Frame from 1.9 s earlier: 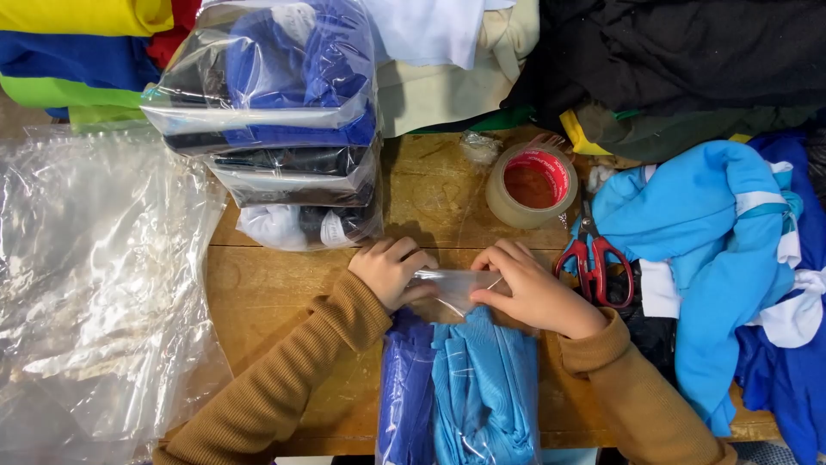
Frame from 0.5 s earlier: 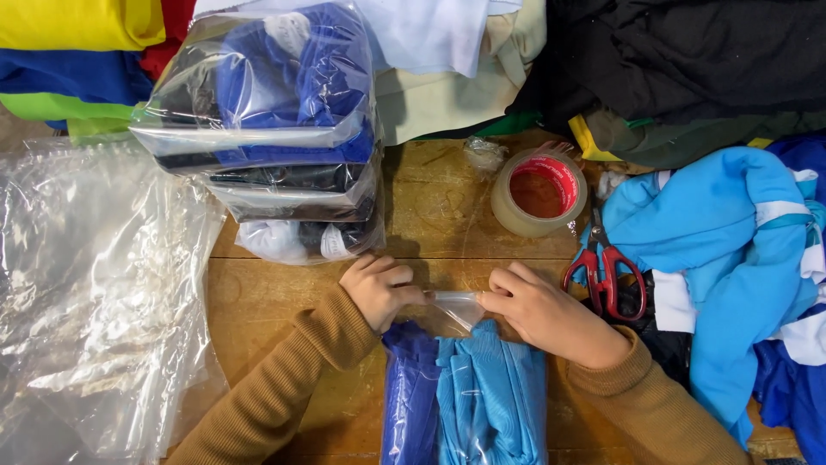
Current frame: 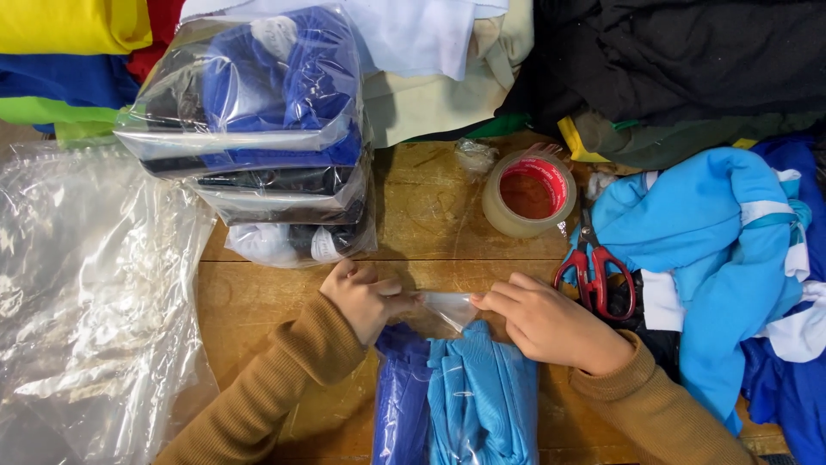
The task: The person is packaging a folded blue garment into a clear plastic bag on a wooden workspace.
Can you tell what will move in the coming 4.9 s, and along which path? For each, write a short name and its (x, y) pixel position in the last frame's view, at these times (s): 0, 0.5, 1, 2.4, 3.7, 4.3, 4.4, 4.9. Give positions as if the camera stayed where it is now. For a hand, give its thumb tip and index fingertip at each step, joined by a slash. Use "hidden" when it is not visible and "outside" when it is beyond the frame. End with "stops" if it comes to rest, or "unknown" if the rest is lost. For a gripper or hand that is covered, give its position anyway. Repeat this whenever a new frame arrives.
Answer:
clear plastic bag with folded blue garments: (456, 391) (455, 400) (454, 397) (455, 400) (457, 404) (455, 411) (454, 407) (454, 402)
left hand: (409, 295)/(404, 305) (382, 307)/(402, 298) (428, 289)/(415, 281) (418, 310)/(416, 295) (401, 306)/(390, 311) (434, 325)/(399, 321) (412, 334)/(405, 330) (429, 312)/(418, 290)
right hand: (512, 311)/(483, 314) (504, 313)/(488, 305) (506, 313)/(491, 318) (474, 310)/(481, 307) (512, 323)/(491, 330) (514, 328)/(488, 336) (513, 325)/(488, 329) (524, 334)/(504, 320)

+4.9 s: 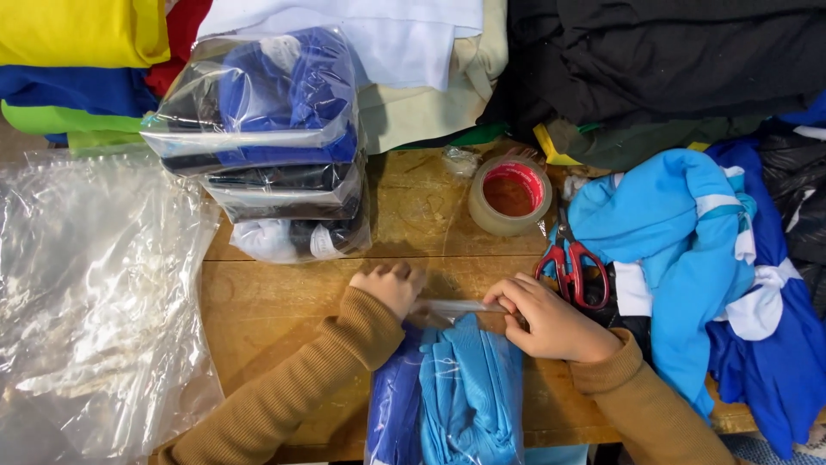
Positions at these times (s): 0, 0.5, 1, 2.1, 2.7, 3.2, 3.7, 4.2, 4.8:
left hand: (420, 306)/(410, 286) (433, 310)/(421, 300) (432, 304)/(421, 296) (433, 314)/(430, 293) (433, 313)/(433, 288) (417, 313)/(423, 288) (417, 295)/(423, 279) (426, 295)/(425, 276) (422, 301)/(414, 287)
right hand: (509, 321)/(490, 308) (495, 318)/(475, 309) (502, 310)/(479, 302) (467, 310)/(468, 303) (462, 305)/(462, 304) (459, 304)/(462, 300) (465, 296)/(463, 284) (465, 297)/(464, 282) (464, 307)/(461, 292)

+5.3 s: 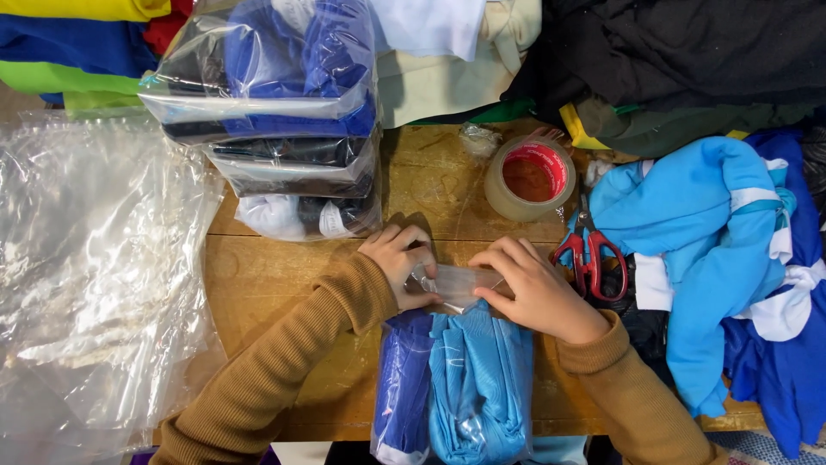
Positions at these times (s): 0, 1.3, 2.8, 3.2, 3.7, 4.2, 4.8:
left hand: (441, 300)/(424, 275) (427, 284)/(421, 258) (383, 290)/(398, 288) (394, 302)/(401, 290) (433, 286)/(428, 263) (437, 288)/(428, 267) (439, 289)/(428, 275)
right hand: (475, 294)/(474, 267) (489, 287)/(488, 274) (538, 314)/(501, 300) (512, 302)/(506, 311) (513, 296)/(509, 309) (473, 293)/(483, 278) (472, 290)/(490, 289)

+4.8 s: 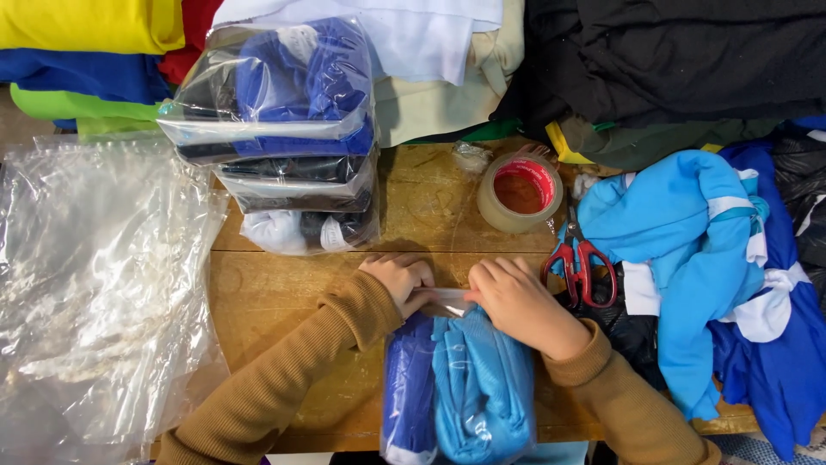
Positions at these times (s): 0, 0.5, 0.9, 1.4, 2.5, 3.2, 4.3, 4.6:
left hand: (435, 298)/(424, 284) (441, 288)/(430, 279) (435, 289)/(428, 281) (422, 292)/(426, 288) (372, 317)/(417, 306) (427, 319)/(446, 307) (451, 303)/(448, 278) (446, 300)/(436, 296)
right hand: (466, 297)/(483, 296) (477, 293)/(481, 285) (472, 291)/(479, 288) (489, 295)/(480, 301) (524, 305)/(498, 306) (508, 304)/(498, 313) (475, 300)/(476, 285) (470, 300)/(471, 285)

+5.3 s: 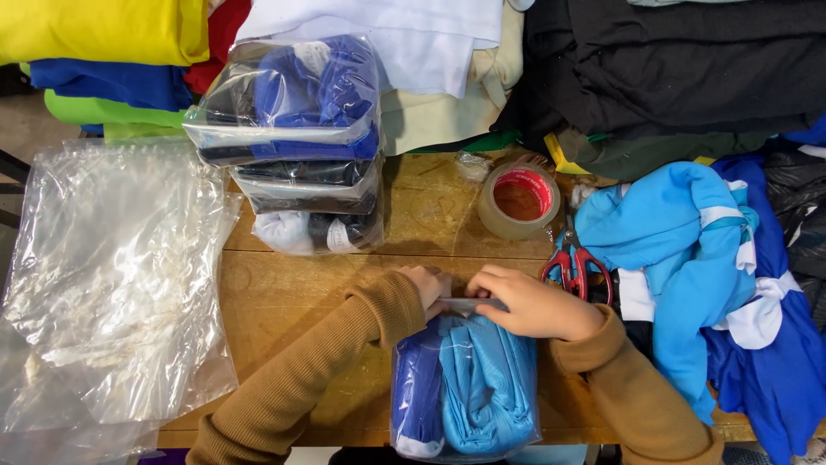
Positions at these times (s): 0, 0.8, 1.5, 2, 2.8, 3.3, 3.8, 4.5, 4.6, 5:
left hand: (446, 309)/(435, 297) (473, 373)/(456, 299) (478, 367)/(461, 303) (481, 365)/(460, 305) (453, 308)/(455, 304) (454, 307)/(454, 303) (454, 304)/(454, 301) (467, 363)/(461, 300) (468, 362)/(459, 299) (472, 357)/(454, 306)
right hand: (482, 307)/(476, 299) (499, 307)/(492, 314) (499, 309)/(495, 318) (495, 311)/(491, 320) (498, 308)/(495, 319) (469, 344)/(487, 313) (459, 370)/(473, 302) (458, 373)/(469, 294) (460, 371)/(468, 292) (560, 240)/(558, 219)

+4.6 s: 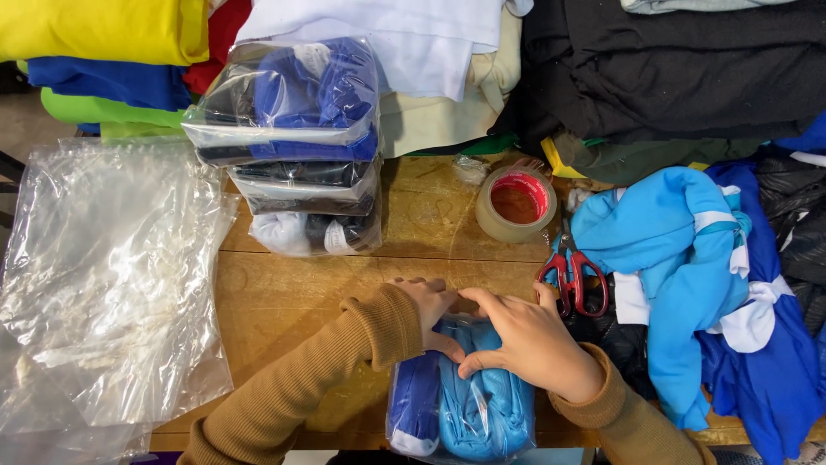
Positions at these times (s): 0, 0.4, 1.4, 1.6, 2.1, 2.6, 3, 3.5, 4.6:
small piece of clear tape: hidden hidden (549, 196) (549, 196) (545, 198) (542, 203) (533, 213) (500, 249) (478, 265)
left hand: (465, 367)/(456, 304) (468, 362)/(451, 310) (471, 362)/(452, 312) (470, 364)/(453, 313) (470, 365)/(453, 311) (468, 363)/(452, 312) (469, 363)/(451, 313) (468, 365)/(452, 313) (466, 374)/(456, 287)
right hand: (456, 376)/(465, 296) (555, 245)/(554, 224) (545, 189)/(559, 188) (543, 188)/(559, 181) (544, 194)/(546, 198) (541, 198)/(542, 204) (527, 226)/(538, 223) (505, 257)/(519, 241) (489, 270)/(487, 267)

